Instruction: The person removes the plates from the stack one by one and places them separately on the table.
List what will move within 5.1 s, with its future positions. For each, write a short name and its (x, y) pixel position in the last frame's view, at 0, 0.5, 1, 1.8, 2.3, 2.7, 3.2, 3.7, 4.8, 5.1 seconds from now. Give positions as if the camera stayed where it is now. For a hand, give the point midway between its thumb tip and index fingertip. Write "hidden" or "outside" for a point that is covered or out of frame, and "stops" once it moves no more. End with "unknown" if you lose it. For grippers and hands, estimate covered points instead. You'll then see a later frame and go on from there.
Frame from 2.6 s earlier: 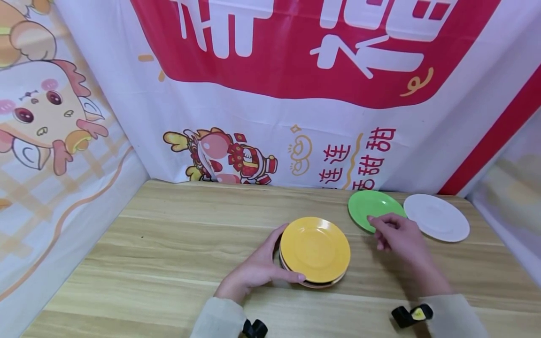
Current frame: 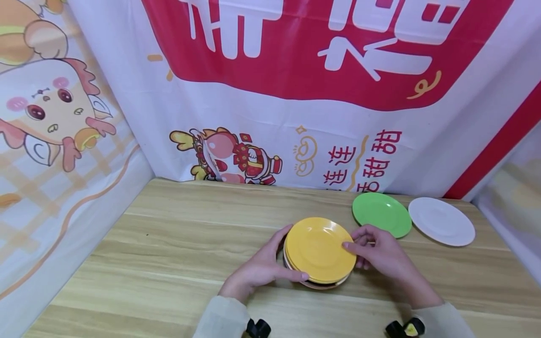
yellow plate: (321, 249) (321, 249) (322, 249) (328, 251) (333, 248) (338, 244) (339, 243) (341, 241) (351, 234) (365, 237)
right hand: (342, 241) (342, 241) (343, 241) (345, 239) (351, 232) (356, 229) (358, 228) (359, 227) (370, 224) (387, 229)

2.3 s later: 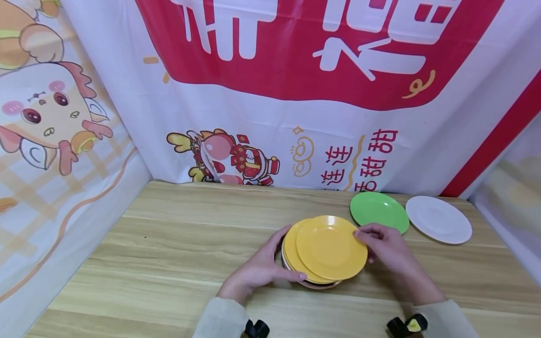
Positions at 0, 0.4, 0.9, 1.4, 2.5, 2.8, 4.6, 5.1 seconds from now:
yellow plate: (331, 248) (336, 243) (337, 243) (339, 240) (349, 234) (363, 237) hidden (412, 238)
right hand: (348, 232) (354, 228) (355, 227) (357, 226) (368, 223) (384, 228) unknown

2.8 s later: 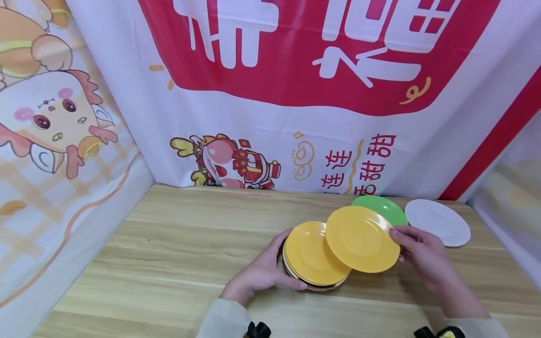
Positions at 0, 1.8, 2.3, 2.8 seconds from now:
yellow plate: (363, 238) hidden (411, 240) (408, 239)

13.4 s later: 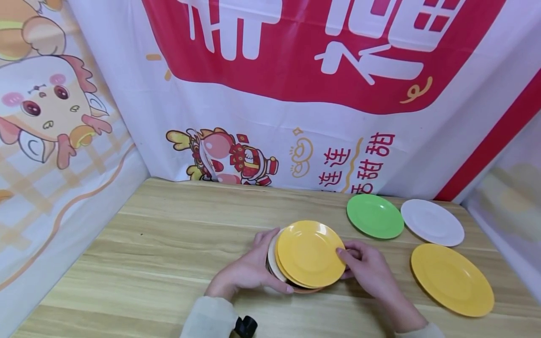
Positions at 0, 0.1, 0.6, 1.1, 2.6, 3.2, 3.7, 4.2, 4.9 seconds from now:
yellow plate: (311, 253) (311, 253) (312, 254) (313, 254) (314, 253) (318, 253) (319, 249) (329, 246) (348, 248)
right hand: (332, 247) (333, 247) (334, 248) (335, 247) (336, 248) (342, 243) (343, 242) (355, 244) (374, 251)

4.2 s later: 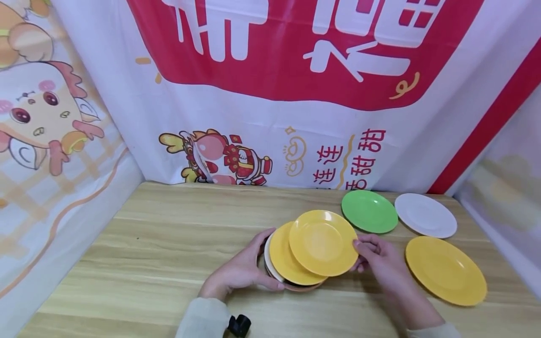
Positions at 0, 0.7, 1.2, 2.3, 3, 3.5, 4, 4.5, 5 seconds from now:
yellow plate: (324, 243) (343, 244) (355, 247) (371, 255) (372, 260) stops
right hand: (349, 240) (369, 247) (380, 254) (396, 264) (395, 270) (396, 274) (397, 278) stops

